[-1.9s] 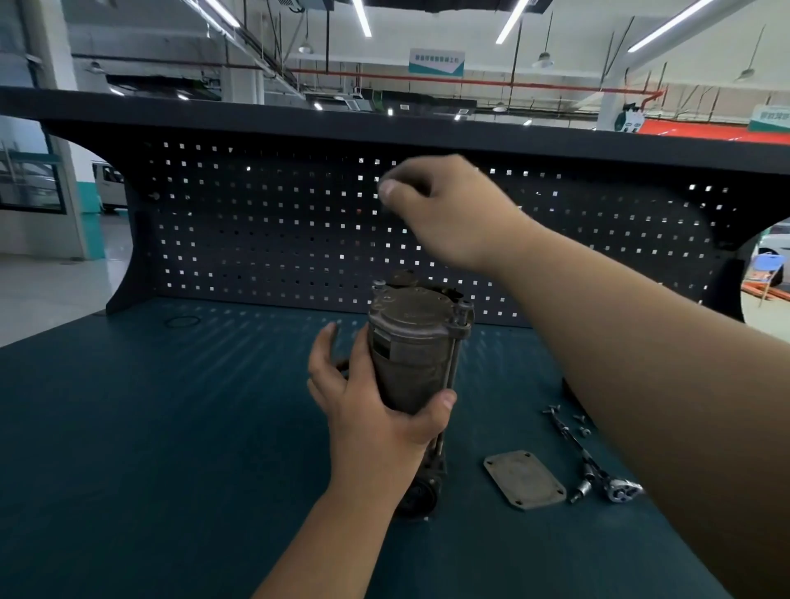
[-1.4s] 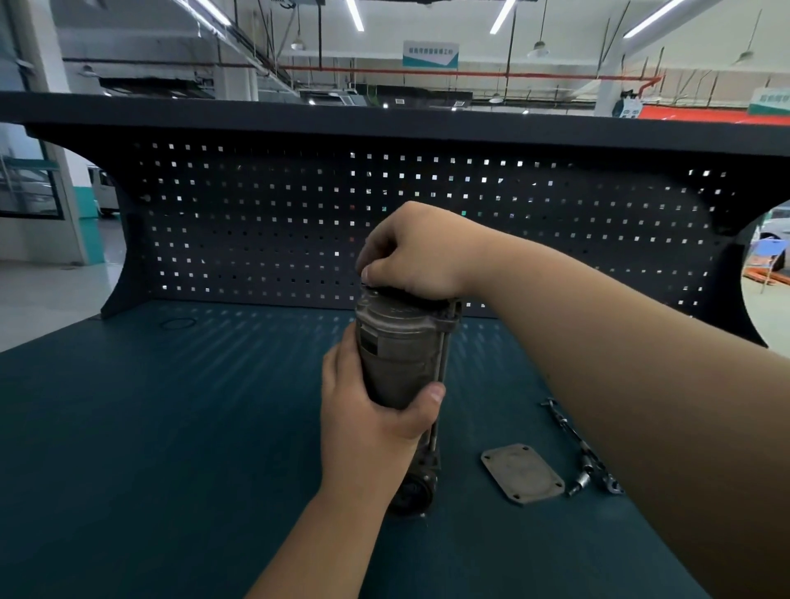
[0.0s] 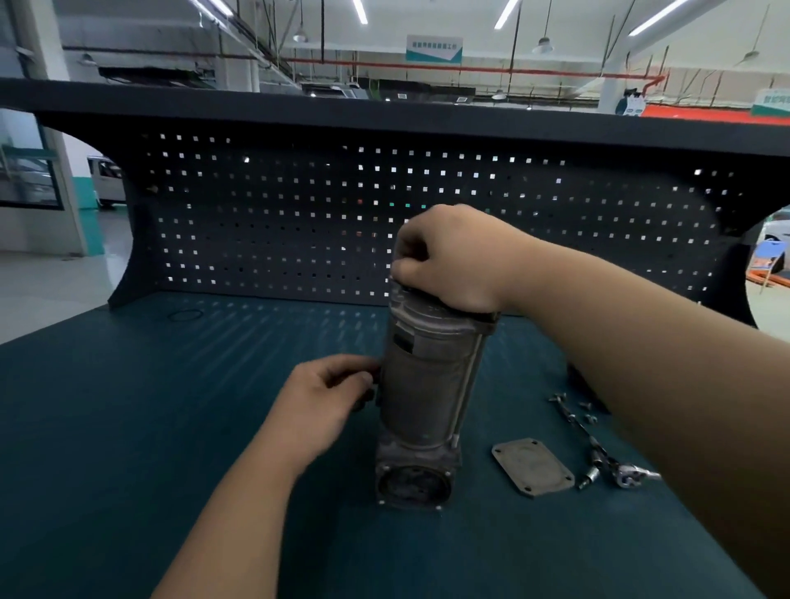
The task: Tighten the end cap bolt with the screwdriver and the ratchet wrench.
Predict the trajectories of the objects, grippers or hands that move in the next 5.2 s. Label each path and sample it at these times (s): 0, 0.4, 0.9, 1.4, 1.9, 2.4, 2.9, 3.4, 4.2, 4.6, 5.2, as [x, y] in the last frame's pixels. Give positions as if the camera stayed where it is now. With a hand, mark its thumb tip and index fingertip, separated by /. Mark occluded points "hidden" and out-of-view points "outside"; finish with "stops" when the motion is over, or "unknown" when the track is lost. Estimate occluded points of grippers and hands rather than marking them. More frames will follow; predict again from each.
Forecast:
gray metal compressor motor assembly: [426, 393] [426, 387] [422, 384] [425, 385] [419, 389] [422, 389] [423, 391] [421, 394] [419, 395] [422, 375] [433, 385]
left hand: [366, 373]/[386, 369] [380, 368]/[390, 357] [380, 364]/[392, 350] [378, 375]/[392, 370] [377, 380]/[387, 378] [376, 375]/[391, 374] [377, 377]/[394, 379] [377, 376]/[393, 376] [376, 375]/[396, 382] [425, 365]/[396, 322] [452, 393]/[432, 336]
right hand: [390, 262]/[403, 274] [394, 249]/[399, 261] [383, 247]/[371, 250] [375, 253]/[385, 261] [368, 254]/[405, 267] [371, 255]/[373, 256] [379, 250]/[377, 257] [371, 258]/[372, 256] [375, 257]/[383, 266] [407, 205]/[415, 243] [465, 244]/[492, 276]

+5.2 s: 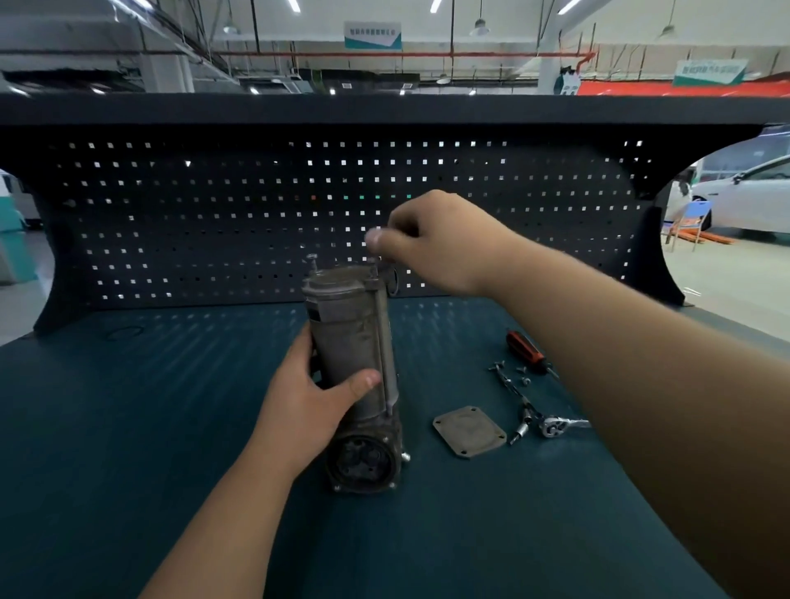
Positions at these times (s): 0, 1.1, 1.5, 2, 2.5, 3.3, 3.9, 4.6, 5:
gray metal compressor motor assembly: [355, 368] [351, 348] [338, 402] [334, 408] [329, 411] [336, 412] [305, 407] [278, 412] [278, 416]
black-handled ratchet wrench with extension: [553, 426] [553, 426] [553, 426] [553, 426] [561, 415] [467, 409] [557, 372] [528, 385] [530, 379]
left hand: [376, 374]/[352, 322] [375, 430]/[333, 334] [352, 460]/[350, 355] [359, 453]/[358, 358] [385, 450]/[365, 365] [330, 367]/[362, 398] [415, 387]/[399, 341] [384, 387]/[393, 367] [405, 395]/[403, 358]
right hand: [368, 231]/[399, 259] [409, 280]/[384, 276] [480, 346]/[465, 351] [560, 361]/[550, 357] [521, 396]/[542, 409] [439, 380]/[467, 354] [516, 372]/[516, 388] [487, 382]/[483, 395] [488, 375]/[485, 388]

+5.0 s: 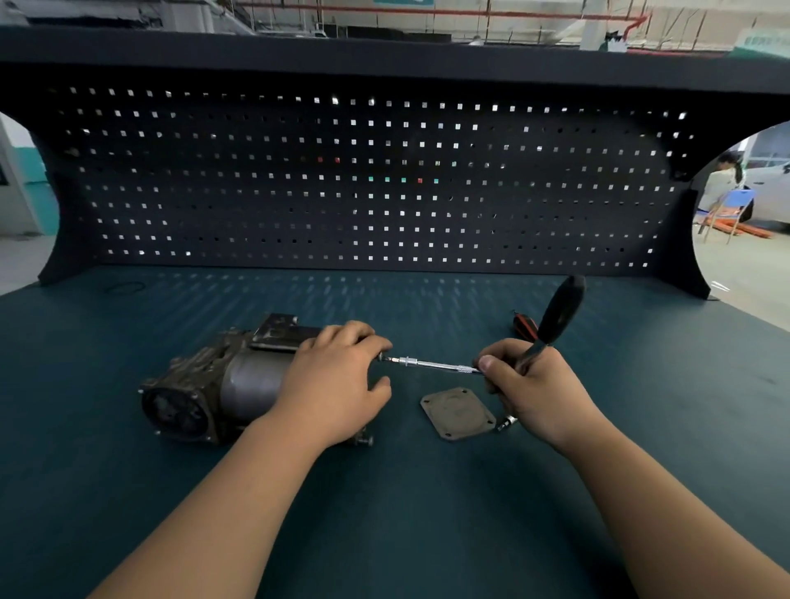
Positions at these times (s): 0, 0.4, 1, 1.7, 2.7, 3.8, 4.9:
black-handled ratchet wrench with extension: [516, 367] [524, 365] [504, 394] [496, 355] [489, 351] [495, 358] [500, 356]
left hand: [391, 371]/[393, 333] [389, 370]/[392, 338] [390, 369]/[391, 339] [398, 345]/[384, 352] [420, 350]/[404, 350] [417, 353]/[404, 349] [414, 358]/[412, 333]
right hand: [481, 358]/[476, 371] [479, 356]/[477, 370] [472, 377]/[472, 365] [468, 321]/[475, 368] [466, 329]/[472, 364] [467, 328]/[451, 368] [467, 335]/[479, 365]

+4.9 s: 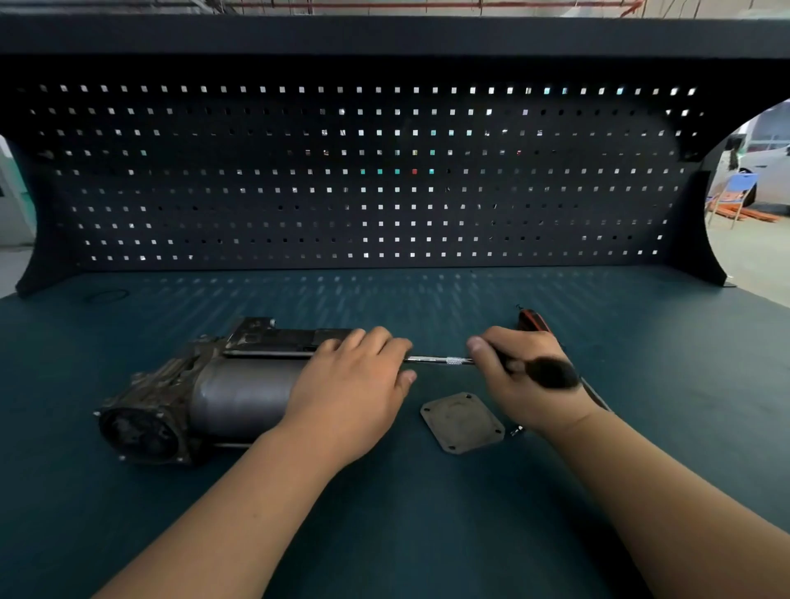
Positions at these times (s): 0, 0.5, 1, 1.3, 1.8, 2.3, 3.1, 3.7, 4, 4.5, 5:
black-handled ratchet wrench with extension: [509, 366] [509, 358] [505, 367] [497, 369] [506, 360] [494, 355] [503, 367] [500, 368] [499, 372] [503, 361] [496, 372]
left hand: [411, 363]/[407, 335] [413, 354]/[395, 354] [415, 365]/[400, 347] [417, 362]/[394, 355] [412, 353]/[388, 355] [411, 361]/[397, 340] [407, 352]/[394, 353] stops
right hand: [468, 336]/[484, 368] [461, 342]/[461, 359] [467, 351]/[464, 353] [479, 320]/[454, 367] [464, 342]/[465, 359] [475, 312]/[462, 349] [477, 374]/[459, 348] [491, 355]/[478, 369] [491, 341]/[495, 388] [486, 376]/[475, 345] [492, 349]/[476, 362]

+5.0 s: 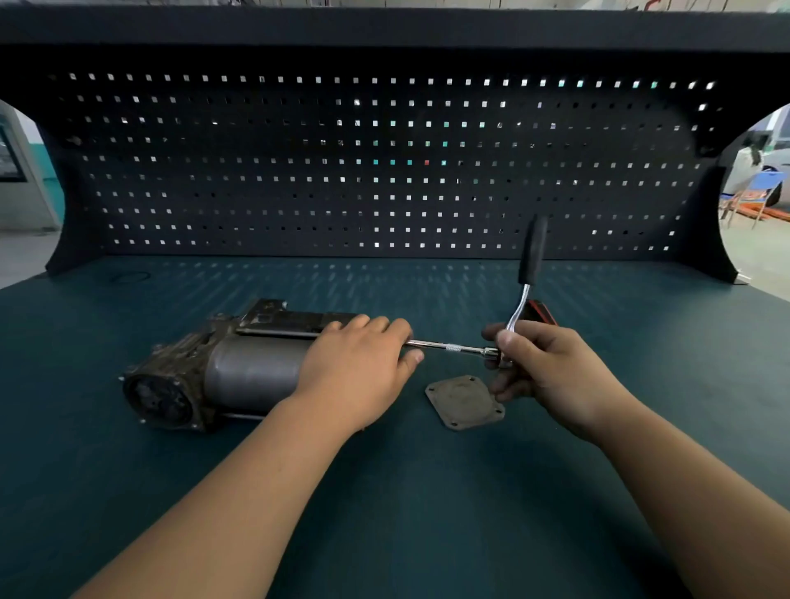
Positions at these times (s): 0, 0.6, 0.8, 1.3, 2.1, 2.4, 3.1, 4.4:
black-handled ratchet wrench with extension: [499, 354] [500, 350] [505, 352] [501, 361] [501, 334] [498, 352] [509, 342] [506, 377]
right hand: [496, 333]/[480, 344] [496, 336]/[483, 343] [489, 355]/[479, 350] [494, 326]/[475, 351] [486, 326]/[480, 316] [489, 318]/[470, 335] [489, 345]/[483, 338] [464, 357]/[456, 368]

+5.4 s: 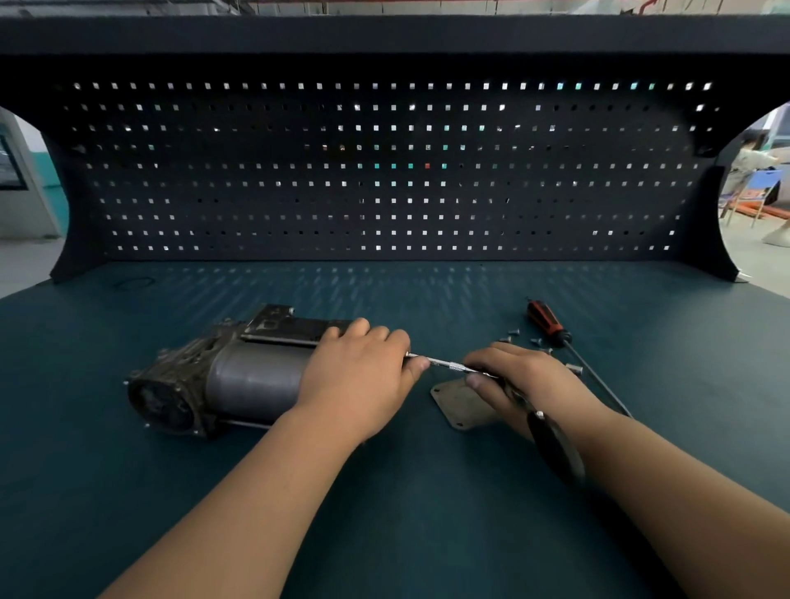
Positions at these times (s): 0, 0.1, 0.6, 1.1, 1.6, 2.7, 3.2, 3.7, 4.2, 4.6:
black-handled ratchet wrench with extension: [506, 389] [507, 388] [498, 371] [506, 375] [505, 365] [503, 373] [503, 372] [504, 367] [509, 368] [504, 375]
left hand: [424, 354]/[398, 350] [423, 356]/[399, 349] [427, 354]/[405, 354] [426, 354]/[402, 353] [428, 360]/[404, 354] [425, 359]/[405, 350] [430, 356]/[399, 355] [389, 366]/[372, 337] [417, 353]/[401, 349] [416, 351]/[400, 349]
right hand: [467, 375]/[457, 364] [468, 374]/[459, 364] [473, 336]/[467, 367] [468, 370]/[471, 356] [487, 315]/[458, 357] [474, 328]/[465, 373] [464, 364]/[472, 375] [459, 361]/[466, 387] [477, 328]/[463, 361] [467, 365]/[458, 362]

